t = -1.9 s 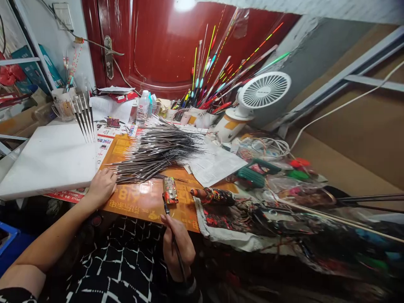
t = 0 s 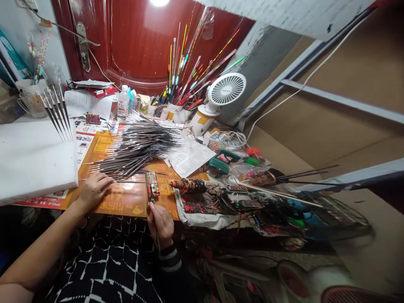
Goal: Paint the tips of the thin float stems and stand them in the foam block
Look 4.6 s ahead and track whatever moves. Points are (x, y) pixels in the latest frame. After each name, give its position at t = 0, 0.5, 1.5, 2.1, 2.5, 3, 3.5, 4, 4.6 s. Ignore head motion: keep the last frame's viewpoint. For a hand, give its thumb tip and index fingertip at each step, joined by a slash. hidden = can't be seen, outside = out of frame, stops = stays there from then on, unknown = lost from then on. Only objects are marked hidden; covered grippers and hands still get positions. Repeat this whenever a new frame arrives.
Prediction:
thin dark paintbrush: (155, 222) (153, 221) (153, 221) (152, 221) (153, 219) (149, 223) (122, 221) stops
right hand: (151, 212)/(151, 205) (149, 210)/(148, 203) (149, 211)/(150, 203) (148, 210)/(148, 203) (149, 210)/(150, 202) (144, 213)/(144, 206) (120, 216)/(117, 207) stops

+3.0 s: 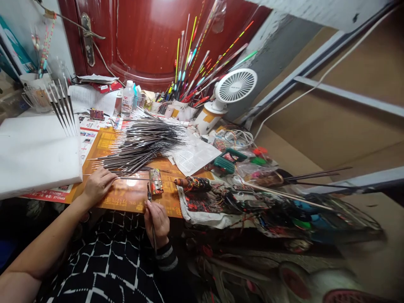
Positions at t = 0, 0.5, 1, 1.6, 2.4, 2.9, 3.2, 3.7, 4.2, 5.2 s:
thin dark paintbrush: (153, 219) (125, 216) (124, 217) (124, 216) (127, 226) (126, 222) (127, 221) (127, 224) (172, 233) (167, 196)
thin black float stem: (128, 178) (126, 181) (126, 181) (126, 181) (56, 128) (32, 97) (42, 109) (50, 110) stops
left hand: (115, 178)/(118, 178) (116, 181)/(118, 181) (117, 181)/(118, 181) (116, 180)/(118, 182) (44, 120)/(53, 120) (33, 90)/(36, 98) (39, 93)/(44, 101) (36, 103)/(36, 94) (101, 179)/(101, 181) (114, 177)/(116, 175)
right hand: (147, 209)/(148, 202) (123, 212)/(120, 203) (123, 211)/(120, 202) (123, 211)/(120, 202) (123, 218)/(118, 210) (123, 218)/(118, 211) (123, 217)/(118, 210) (124, 214)/(118, 208) (164, 223)/(163, 215) (163, 194)/(167, 181)

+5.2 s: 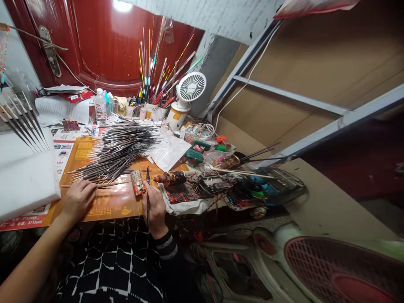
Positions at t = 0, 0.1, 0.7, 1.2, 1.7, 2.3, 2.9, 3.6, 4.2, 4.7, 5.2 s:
thin dark paintbrush: (148, 197) (148, 196) (148, 193) (150, 208) (141, 220) (140, 220) (140, 220) (140, 221) (141, 220) (113, 228) (110, 228)
right hand: (145, 196)/(146, 183) (144, 195)/(146, 182) (144, 193)/(149, 179) (146, 203)/(147, 192) (136, 212)/(134, 204) (136, 211)/(133, 203) (136, 212)/(135, 203) (135, 211)/(133, 203) (137, 211)/(135, 202) (110, 222)/(104, 214) (109, 222)/(102, 213)

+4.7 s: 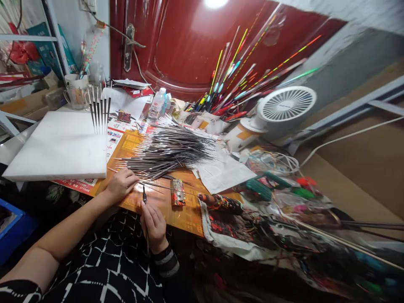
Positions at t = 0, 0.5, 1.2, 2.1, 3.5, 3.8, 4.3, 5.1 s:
thin dark paintbrush: (146, 220) (143, 218) (143, 217) (144, 222) (151, 227) (212, 260) outside outside
thin black float stem: (148, 183) (147, 184) (147, 183) (97, 121) (87, 106) stops
left hand: (138, 180)/(139, 181) (138, 181)/(138, 182) (138, 181)/(139, 182) (83, 105)/(87, 110) (109, 153)/(112, 151) (121, 175)/(120, 175) (122, 174)/(120, 174) (132, 172)/(125, 168)
right hand: (143, 213)/(142, 203) (141, 212)/(141, 202) (141, 212)/(141, 202) (141, 219)/(139, 212) (147, 219)/(143, 211) (204, 250)/(200, 241) (270, 293)/(260, 275) outside

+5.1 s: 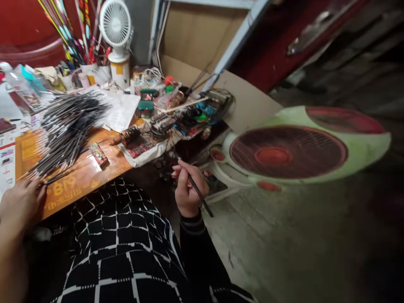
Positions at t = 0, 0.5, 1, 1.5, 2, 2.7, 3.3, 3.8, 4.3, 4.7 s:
thin dark paintbrush: (195, 186) (207, 188) (188, 179) (178, 176) (178, 175) (189, 171) (215, 126) (214, 117) (219, 123) (221, 123)
thin black float stem: (56, 179) (61, 172) (64, 174) (71, 172) (77, 165) (72, 169) stops
left hand: (45, 185)/(41, 187) (50, 182)/(48, 180) (54, 181)/(55, 181) (61, 178)/(63, 179) (70, 172)/(70, 173) (66, 177)/(66, 178) (67, 180)/(65, 166) (64, 179)/(59, 166) stops
right hand: (183, 170)/(177, 162) (195, 174)/(189, 165) (179, 171)/(176, 163) (171, 170)/(169, 163) (171, 170)/(169, 162) (179, 163)/(176, 156) (210, 121)/(205, 124) (200, 114)/(195, 120) (204, 119)/(201, 121) (211, 119)/(207, 121)

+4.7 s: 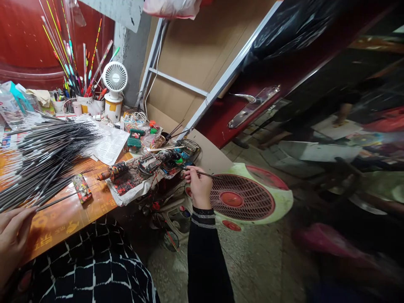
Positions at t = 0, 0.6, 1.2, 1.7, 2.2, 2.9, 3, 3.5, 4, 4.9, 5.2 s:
thin dark paintbrush: (198, 172) (199, 181) (143, 226) (88, 236) (51, 268) (53, 266) (53, 267) (52, 267) (51, 267) (70, 255) (92, 239)
thin black float stem: (50, 205) (53, 207) (40, 211) (42, 213) (40, 216) (38, 215) stops
left hand: (31, 222)/(32, 204) (32, 220)/(38, 213) (13, 230)/(22, 220) (20, 228)/(29, 217) (22, 229)/(30, 224) (22, 230)/(29, 226) (23, 230)/(30, 226) (22, 230)/(29, 226) (23, 230)/(30, 226) (20, 230)/(29, 225) (21, 228)/(26, 223)
right hand: (191, 168)/(187, 167) (190, 173)/(188, 172) (131, 211)/(127, 205) (83, 230)/(72, 225) (48, 258)/(29, 257) (51, 257)/(33, 254) (50, 257)/(34, 254) (49, 256)/(33, 253) (49, 257)/(31, 256) (66, 247)/(50, 246) (87, 228)/(78, 225)

